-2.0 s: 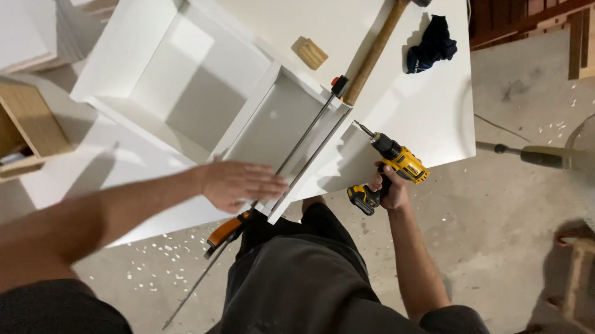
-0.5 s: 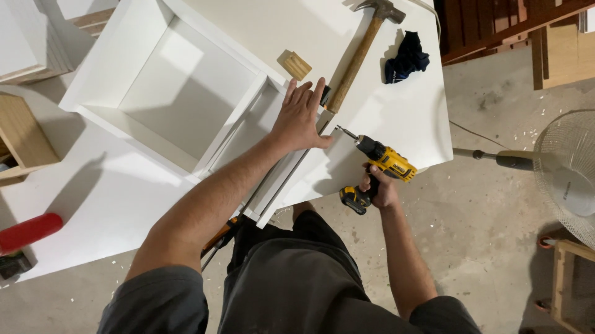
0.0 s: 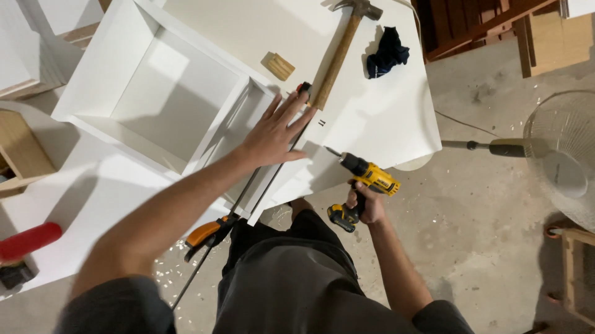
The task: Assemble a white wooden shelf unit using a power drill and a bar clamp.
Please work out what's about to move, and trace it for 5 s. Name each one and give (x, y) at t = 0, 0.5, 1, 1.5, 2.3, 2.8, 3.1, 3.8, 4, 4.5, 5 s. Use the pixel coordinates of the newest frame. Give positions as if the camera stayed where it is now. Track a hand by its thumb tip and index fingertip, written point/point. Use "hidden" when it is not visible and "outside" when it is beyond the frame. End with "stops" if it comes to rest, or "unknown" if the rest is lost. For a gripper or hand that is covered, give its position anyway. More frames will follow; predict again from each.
yellow cordless drill: (374, 177) (329, 248) (317, 259) (318, 250) (319, 251) (320, 251) (321, 250) (321, 244) stops
small dark screw: (328, 148) (283, 211) (264, 217) (266, 214) (268, 216) (269, 216) (269, 215) (272, 214) (275, 214) (276, 213) (269, 213)
left hand: (306, 151)/(317, 109) (203, 205)/(232, 197) (230, 207)/(268, 217) (235, 200)/(269, 216) (238, 199)/(268, 216) (239, 200)/(267, 216) (235, 200)/(268, 213) (241, 199)/(269, 213) stops
right hand: (356, 183)/(350, 182) (310, 250)/(307, 252) (299, 259)/(297, 270) (299, 254)/(300, 257) (299, 255)/(299, 257) (301, 255)/(300, 258) (301, 254)/(300, 257) (304, 249)/(302, 253) (304, 248)/(301, 253) (304, 248)/(302, 251) (300, 247)/(297, 252)

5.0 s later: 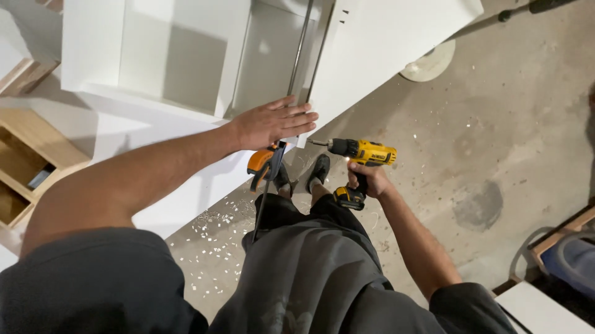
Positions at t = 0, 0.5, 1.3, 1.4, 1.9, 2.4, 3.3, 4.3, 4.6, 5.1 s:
yellow cordless drill: (370, 153) (364, 154) (363, 155) (362, 154) (364, 155) (366, 155) (396, 141) (417, 43) (415, 44) (413, 40)
white wooden shelf unit: (197, 56) (197, 56) (197, 56) (197, 56) (197, 56) (197, 56) (197, 56) (217, 32) (212, 29) (218, 20)
left hand: (280, 124)/(315, 126) (280, 125)/(315, 126) (280, 124)/(317, 124) (281, 124)/(317, 124) (280, 125)/(316, 126) (284, 125)/(314, 126) (264, 133)/(307, 109) (353, 13)/outside (349, 15)/outside (347, 13)/outside
right hand: (351, 164)/(349, 170) (346, 165)/(346, 168) (342, 167)/(343, 169) (342, 166)/(343, 168) (343, 165)/(342, 166) (342, 163)/(338, 168) (365, 147)/(367, 159) (392, 45)/(399, 67) (391, 45)/(396, 68) (388, 43)/(394, 66)

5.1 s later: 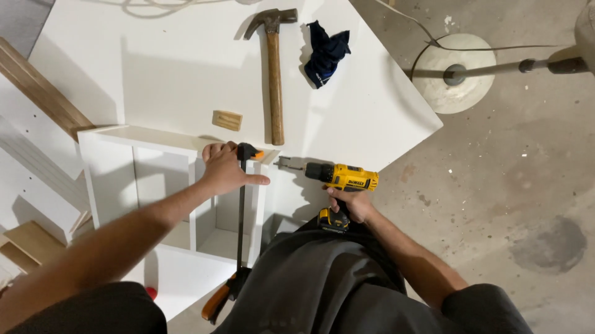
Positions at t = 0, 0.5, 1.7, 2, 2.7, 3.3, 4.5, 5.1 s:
yellow cordless drill: (351, 178) (350, 176) (347, 177) (346, 178) (344, 176) (342, 195) (335, 285) (331, 274)
small dark screw: (283, 164) (280, 166) (280, 168) (280, 169) (282, 168) (283, 164) (281, 254) (275, 248)
left hand: (270, 182)/(247, 156) (271, 181)/(249, 156) (271, 180)/(250, 155) (271, 180)/(250, 154) (271, 181)/(247, 157) (270, 182)/(246, 157) (227, 262)/(229, 246) (241, 264)/(258, 278)
right hand: (324, 185)/(330, 206) (324, 185)/(332, 205) (329, 200)/(319, 192) (328, 198)/(317, 191) (323, 196)/(313, 192) (317, 187)/(320, 206) (314, 283)/(317, 297) (311, 276)/(317, 286)

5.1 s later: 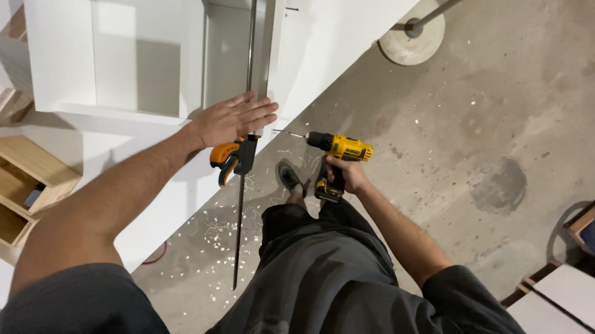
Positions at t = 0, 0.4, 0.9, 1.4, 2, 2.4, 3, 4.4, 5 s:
yellow cordless drill: (347, 148) (343, 146) (344, 134) (344, 135) (340, 134) (339, 134) (336, 136) (363, 145) (377, 33)
left hand: (250, 117)/(277, 116) (252, 117)/(277, 115) (252, 116)/(279, 114) (251, 117)/(278, 113) (254, 121)/(278, 114) (252, 119)/(278, 113) (252, 120)/(278, 113) (243, 118)/(258, 92) outside
right hand: (325, 156)/(331, 168) (323, 156)/(328, 161) (326, 146)/(332, 151) (324, 148)/(330, 152) (323, 146)/(327, 150) (321, 146)/(325, 151) (317, 148)/(322, 152) (336, 154)/(337, 159) (356, 42)/(360, 55)

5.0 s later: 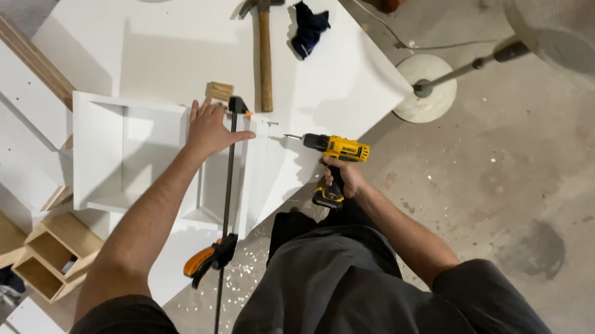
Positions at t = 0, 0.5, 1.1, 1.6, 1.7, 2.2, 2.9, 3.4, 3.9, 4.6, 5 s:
yellow cordless drill: (342, 149) (340, 131) (339, 128) (339, 129) (339, 133) (348, 178) (357, 201) (358, 211) (357, 214) (353, 213) (351, 214)
white wooden shelf unit: (165, 162) (164, 156) (165, 142) (166, 143) (167, 144) (175, 153) (192, 152) (203, 153) (208, 154) stops
orange and black bar clamp: (226, 218) (226, 218) (226, 218) (227, 217) (227, 218) (228, 230) (224, 241) (226, 240) stops
small dark screw: (272, 123) (274, 122) (274, 120) (275, 118) (276, 121) (289, 153) (301, 176) (303, 180) (303, 180) (299, 181) (299, 183)
left hand: (256, 137)/(224, 111) (257, 129)/(234, 120) (261, 122)/(241, 113) (259, 125)/(238, 117) (260, 128)/(240, 118) (271, 159)/(253, 147) (285, 186)/(270, 162) (294, 187)/(273, 167) stops
right hand: (323, 157)/(328, 166) (323, 140)/(326, 147) (321, 138)/(326, 144) (319, 139)/(326, 145) (320, 142)/(327, 150) (329, 184)/(331, 189) (338, 203)/(339, 220) (337, 211)/(339, 228) (336, 212)/(339, 230) (331, 216)/(334, 224) (330, 216)/(333, 225)

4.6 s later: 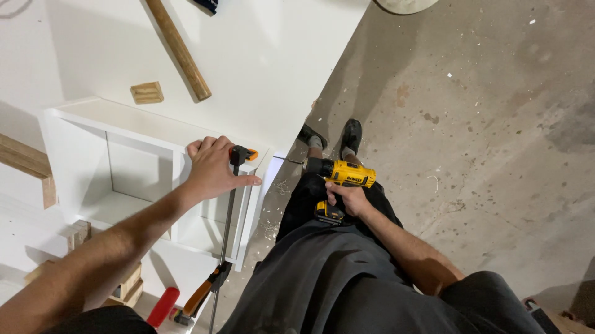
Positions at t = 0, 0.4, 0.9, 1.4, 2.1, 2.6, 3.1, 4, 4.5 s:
yellow cordless drill: (348, 173) (346, 174) (343, 173) (341, 172) (338, 171) (337, 176) (346, 154) (233, 61) (234, 63)
white wooden shelf unit: (156, 178) (157, 177) (157, 176) (156, 175) (157, 176) (157, 175) (157, 184) (158, 197) (158, 197)
left hand: (262, 183)/(234, 164) (262, 182)/(235, 164) (264, 182)/(235, 163) (264, 181)/(236, 163) (264, 181)/(236, 164) (263, 182)/(236, 163) (256, 167)/(238, 153) (157, 324)/(153, 310) (224, 270)/(192, 298)
right hand: (325, 183)/(330, 192) (324, 183)/(330, 193) (322, 182)/(327, 193) (319, 182)/(325, 191) (317, 181)/(323, 193) (315, 184)/(316, 196) (327, 160)/(329, 157) (233, 73)/(230, 60) (263, 140)/(263, 117)

